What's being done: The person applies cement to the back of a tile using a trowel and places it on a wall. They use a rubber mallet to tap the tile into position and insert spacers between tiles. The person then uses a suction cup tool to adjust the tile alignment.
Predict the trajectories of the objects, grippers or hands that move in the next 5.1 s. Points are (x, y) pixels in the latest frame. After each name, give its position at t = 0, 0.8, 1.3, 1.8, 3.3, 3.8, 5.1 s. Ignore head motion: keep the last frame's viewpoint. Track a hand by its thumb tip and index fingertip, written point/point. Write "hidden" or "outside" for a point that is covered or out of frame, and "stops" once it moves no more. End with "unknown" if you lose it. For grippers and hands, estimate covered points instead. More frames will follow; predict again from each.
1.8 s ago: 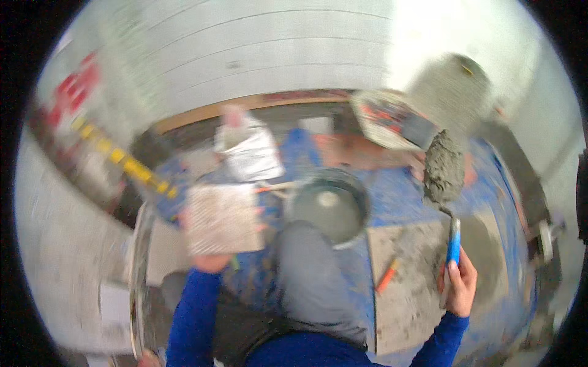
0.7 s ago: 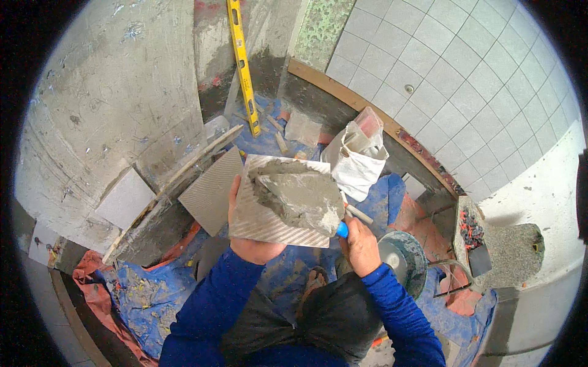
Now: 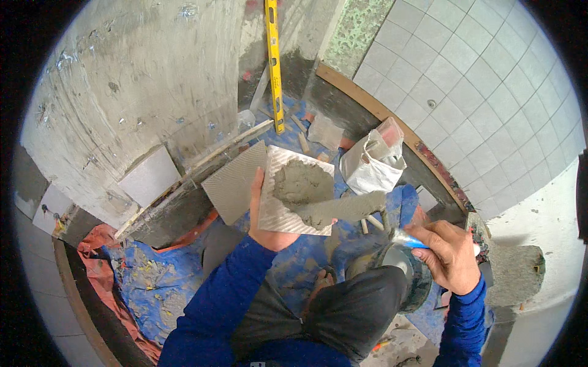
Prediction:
square white ceramic tile: (296, 193) (312, 191) (309, 187) (291, 180) (305, 187) (319, 195) (323, 194)
blue-handled trowel: (372, 213) (386, 182) (375, 219) (370, 236) (389, 236) (401, 214) (389, 205)
left hand: (254, 170)/(296, 158) (268, 168)/(324, 159) (266, 169)/(311, 153) (250, 171)/(287, 147) (260, 171)/(305, 154) (268, 175)/(318, 160) (283, 171)/(329, 162)
right hand: (413, 254)/(411, 227) (432, 214)/(429, 185) (420, 219)/(415, 225) (413, 253)/(407, 260) (425, 270)/(428, 245) (436, 243)/(439, 221) (426, 252)/(435, 225)

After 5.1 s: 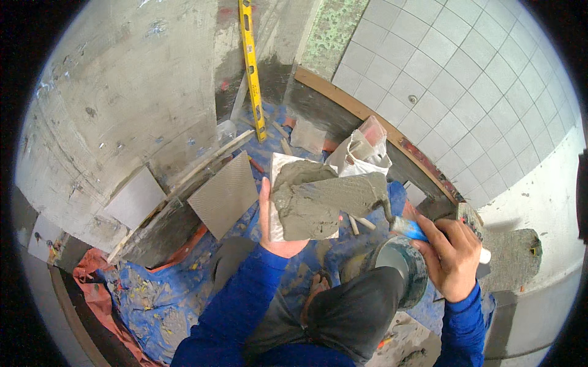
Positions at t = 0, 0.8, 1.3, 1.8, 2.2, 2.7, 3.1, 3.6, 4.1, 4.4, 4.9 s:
square white ceramic tile: (304, 198) (303, 200) (306, 200) (292, 204) (279, 207) (215, 202) (176, 184) (187, 60) (190, 132) (183, 153) (178, 159)
blue-handled trowel: (372, 204) (403, 198) (382, 235) (385, 359) outside hidden hidden hidden hidden hidden hidden
right hand: (415, 247)/(421, 219) (445, 233)/(451, 215) (434, 256)/(424, 255) (370, 363)/(367, 364) (390, 359)/(399, 359) (285, 261)/(294, 248) (242, 208)/(245, 196) (238, 88)/(240, 83) (215, 139)/(217, 138) (199, 160)/(208, 151) (189, 170)/(204, 157)

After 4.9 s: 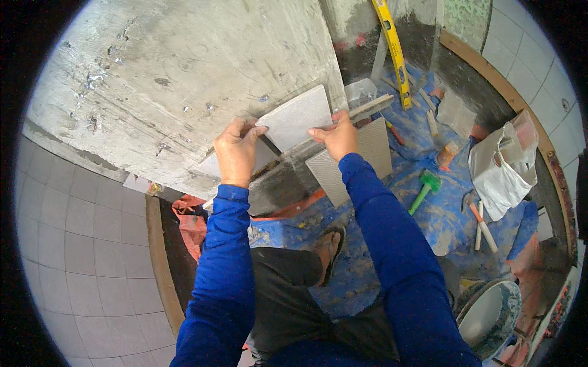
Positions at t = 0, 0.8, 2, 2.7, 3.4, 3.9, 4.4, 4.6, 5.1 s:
green rubber mallet: (424, 189) (424, 189) (424, 189) (424, 189) (420, 200) (434, 182) (339, 145) (331, 155) (319, 137)
left hand: (261, 128)/(253, 123) (261, 132)/(252, 127) (257, 137)/(249, 130) (282, 121)/(303, 133) (284, 130)/(298, 137) (294, 129)/(308, 138) (293, 135)/(307, 144) (297, 141)/(305, 147) (302, 147)/(301, 141)
right hand: (310, 131)/(331, 118) (310, 131)/(329, 122) (299, 138)/(329, 122) (304, 121)/(323, 125) (402, 224)/(417, 226) (412, 194)/(424, 193) (372, 144)/(376, 135) (363, 156)/(367, 146) (356, 136)/(357, 124)

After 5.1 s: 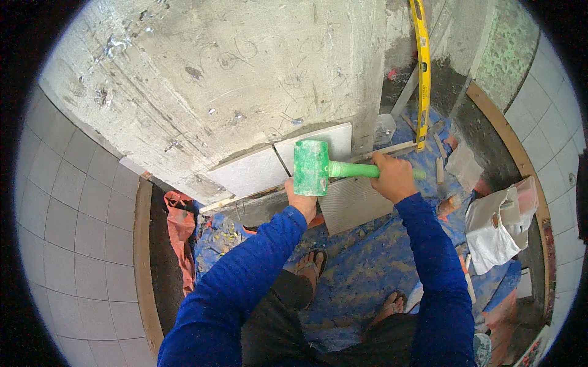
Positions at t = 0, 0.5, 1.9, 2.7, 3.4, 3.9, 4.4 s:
green rubber mallet: (335, 169) (337, 170) (353, 217) (336, 213) (350, 200) (405, 185) (370, 214)
left hand: (316, 173)/(315, 166) (318, 171)/(317, 167) (289, 143)/(259, 125) (286, 146)/(264, 139) (256, 135)/(244, 144) (311, 172)/(297, 188) (310, 170)/(303, 191)
right hand: (372, 175)/(375, 164) (373, 182)/(380, 171) (313, 229)/(321, 227) (307, 239)/(317, 235) (326, 224)/(332, 224) (391, 195)/(396, 194) (358, 215)/(362, 218)

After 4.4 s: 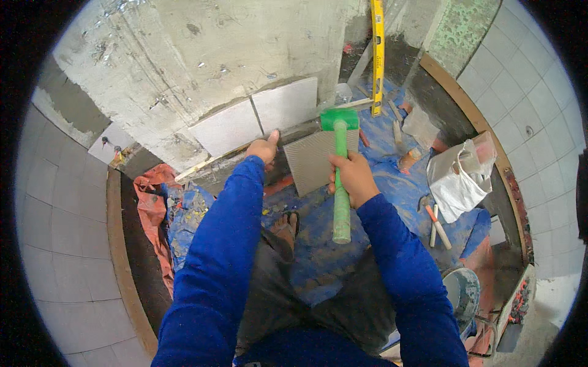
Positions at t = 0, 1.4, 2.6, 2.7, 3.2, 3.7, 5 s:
green rubber mallet: (341, 151) (379, 177) hidden hidden hidden hidden (311, 264)
left hand: (278, 130)/(271, 153) (288, 138)/(269, 149) (275, 214)/(270, 209) (262, 222)/(257, 219) (221, 252)/(214, 252) (212, 254)/(210, 254) (291, 161)/(292, 163)
right hand: (329, 157)/(332, 161) (365, 173)/(365, 178) (405, 211)/(408, 201) (399, 209)/(399, 198) (399, 211)/(398, 201) (401, 213)/(401, 204) (300, 167)/(299, 178)

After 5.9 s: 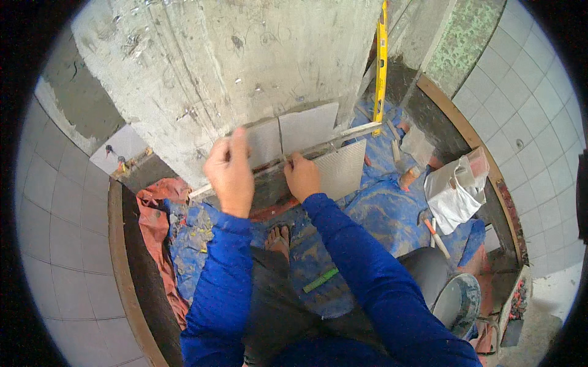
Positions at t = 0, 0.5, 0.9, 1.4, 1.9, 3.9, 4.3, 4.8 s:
left hand: (241, 131)/(246, 149) (202, 135)/(220, 151) (207, 133)/(224, 151) (211, 135)/(227, 155) (210, 136)/(227, 155) (347, 242)/(344, 235) (337, 263)/(332, 247) (341, 262)/(344, 243)
right hand: (287, 164)/(291, 161) (283, 157)/(287, 160) (281, 153)/(285, 154) (284, 150)/(287, 151) (286, 143)/(289, 142) outside (505, 289)/(509, 282) (478, 261)/(474, 259)

